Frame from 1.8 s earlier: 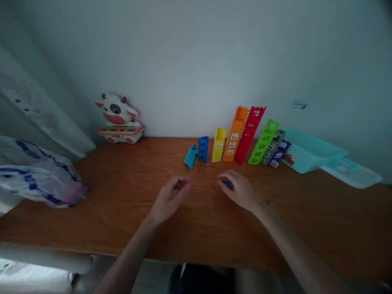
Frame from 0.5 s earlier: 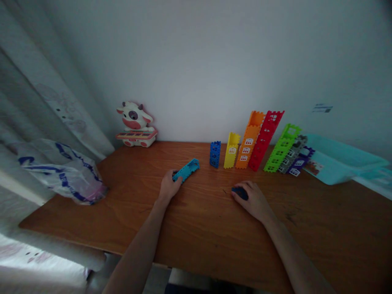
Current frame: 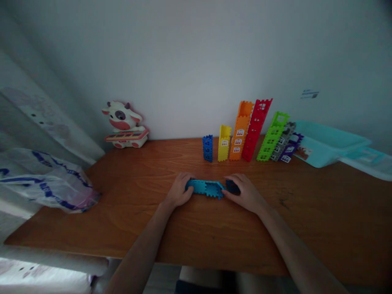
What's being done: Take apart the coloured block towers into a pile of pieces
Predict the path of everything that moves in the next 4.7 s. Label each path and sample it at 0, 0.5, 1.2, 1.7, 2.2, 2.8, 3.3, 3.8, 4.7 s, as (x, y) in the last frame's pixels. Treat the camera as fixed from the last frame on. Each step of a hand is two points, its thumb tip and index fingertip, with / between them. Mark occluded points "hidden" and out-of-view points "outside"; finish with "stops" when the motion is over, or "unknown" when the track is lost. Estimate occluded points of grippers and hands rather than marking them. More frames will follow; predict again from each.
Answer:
light blue block tower: (205, 188) (208, 186) (208, 184) (208, 184) (206, 181) (210, 186) (207, 176) (210, 180) (208, 181)
left hand: (190, 187)/(197, 180) (210, 184)/(212, 181) (205, 182)/(208, 180) (204, 180)/(206, 178) (204, 178)/(206, 175) (214, 195)/(212, 178) (209, 181)/(202, 176) (214, 190)/(205, 181) (214, 195)/(208, 180)
right hand: (224, 190)/(223, 179) (223, 186)/(218, 183) (234, 177)/(228, 174) (237, 176)/(231, 170) (229, 181)/(225, 172) (221, 185)/(219, 185) (213, 206)/(212, 183) (221, 186)/(218, 184) (223, 181)/(221, 182)

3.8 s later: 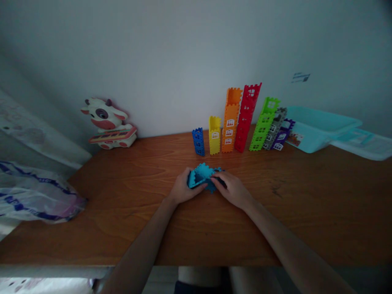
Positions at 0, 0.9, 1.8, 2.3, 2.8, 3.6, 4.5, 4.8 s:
light blue block tower: (200, 176) (197, 177) (193, 171) (203, 177) (204, 181) (201, 178) (206, 176) (207, 183)
left hand: (205, 185)/(197, 176) (206, 190)/(199, 176) (204, 179)/(197, 172) (207, 185)/(202, 171) (204, 185)/(204, 171) (202, 179)/(194, 169) (202, 179)/(196, 162) (205, 179)/(202, 167)
right hand: (213, 180)/(209, 178) (215, 176)/(212, 177) (220, 168)/(218, 167) (211, 183)/(209, 178) (210, 184)/(210, 174) (216, 176)/(216, 166) (220, 180)/(212, 172) (220, 186)/(206, 175)

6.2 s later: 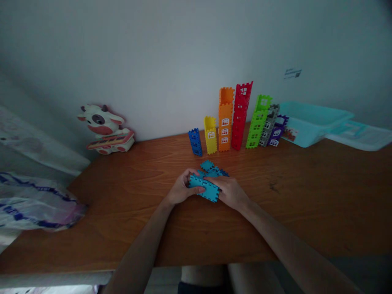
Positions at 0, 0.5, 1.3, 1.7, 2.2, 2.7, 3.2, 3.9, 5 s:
light blue block tower: (205, 188) (202, 183) (197, 172) (197, 172) (197, 172) (198, 173) (200, 173) (199, 171) (190, 167)
left hand: (204, 190)/(197, 177) (203, 185)/(200, 174) (193, 171)/(190, 168) (195, 172)/(191, 169) (193, 172)/(189, 168) (195, 174)/(194, 171) (196, 174)/(198, 171) (201, 179)/(198, 182) (189, 169)/(189, 169)
right hand: (211, 188)/(202, 180) (217, 170)/(215, 167) (221, 164)/(222, 166) (219, 167)/(219, 168) (219, 167)/(218, 168) (220, 169)/(221, 164) (216, 177)/(208, 168) (210, 178)/(212, 178) (223, 163)/(222, 163)

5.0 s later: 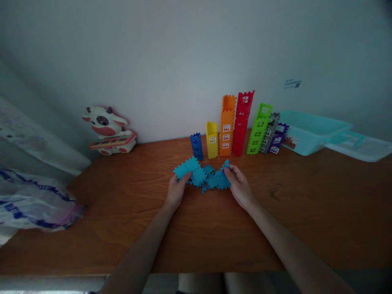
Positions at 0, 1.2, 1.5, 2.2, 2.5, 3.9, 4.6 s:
light blue block tower: (191, 171) (193, 171) (197, 173) (203, 178) (203, 182) (197, 177) (204, 187)
left hand: (190, 172)/(190, 172) (189, 170)/(190, 170) (193, 175)/(192, 173) (199, 179)/(201, 177) (206, 191)/(207, 184) (198, 179)/(197, 169) (202, 195)/(203, 172)
right hand: (224, 168)/(223, 168) (219, 173)/(221, 164) (214, 178)/(213, 168) (210, 188)/(207, 182) (210, 184)/(215, 181) (206, 200)/(207, 174) (205, 203)/(204, 173)

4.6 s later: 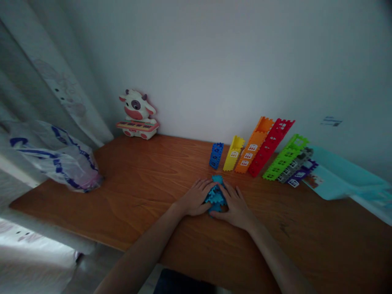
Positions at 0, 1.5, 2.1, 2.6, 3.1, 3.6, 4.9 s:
light blue block tower: (214, 196) (182, 166) (171, 167) stops
dark blue block tower: (216, 156) (216, 156) (216, 157) (212, 186) (212, 188) (212, 191) (218, 186)
left hand: (212, 204)/(218, 183) (189, 173)/(180, 161) (190, 173)/(193, 168) (209, 193)/(207, 178) (209, 197)/(209, 179) (209, 200)/(209, 184) (207, 176)/(204, 183)
right hand: (212, 213)/(217, 182) (212, 171)/(213, 163) (219, 155)/(220, 151) (223, 192)/(226, 195) (228, 191)/(224, 195) (226, 191)/(223, 193) (235, 186)/(231, 193)

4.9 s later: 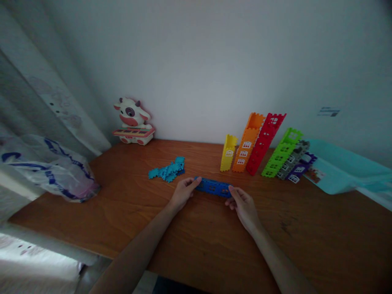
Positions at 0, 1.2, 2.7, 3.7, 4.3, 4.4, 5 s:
dark blue block tower: (214, 188) (214, 187) (214, 200) (218, 204) (218, 197) (219, 198) (217, 201)
left hand: (202, 178)/(199, 185) (207, 184)/(205, 187) (211, 214)/(213, 189) (205, 190)/(203, 178) (206, 187)/(206, 181) (206, 188)/(206, 181) (196, 184)/(203, 183)
right hand: (229, 186)/(227, 193) (227, 189)/(225, 190) (214, 220)/(216, 188) (230, 187)/(232, 183) (229, 187)/(226, 185) (230, 187)/(226, 185) (239, 185)/(228, 186)

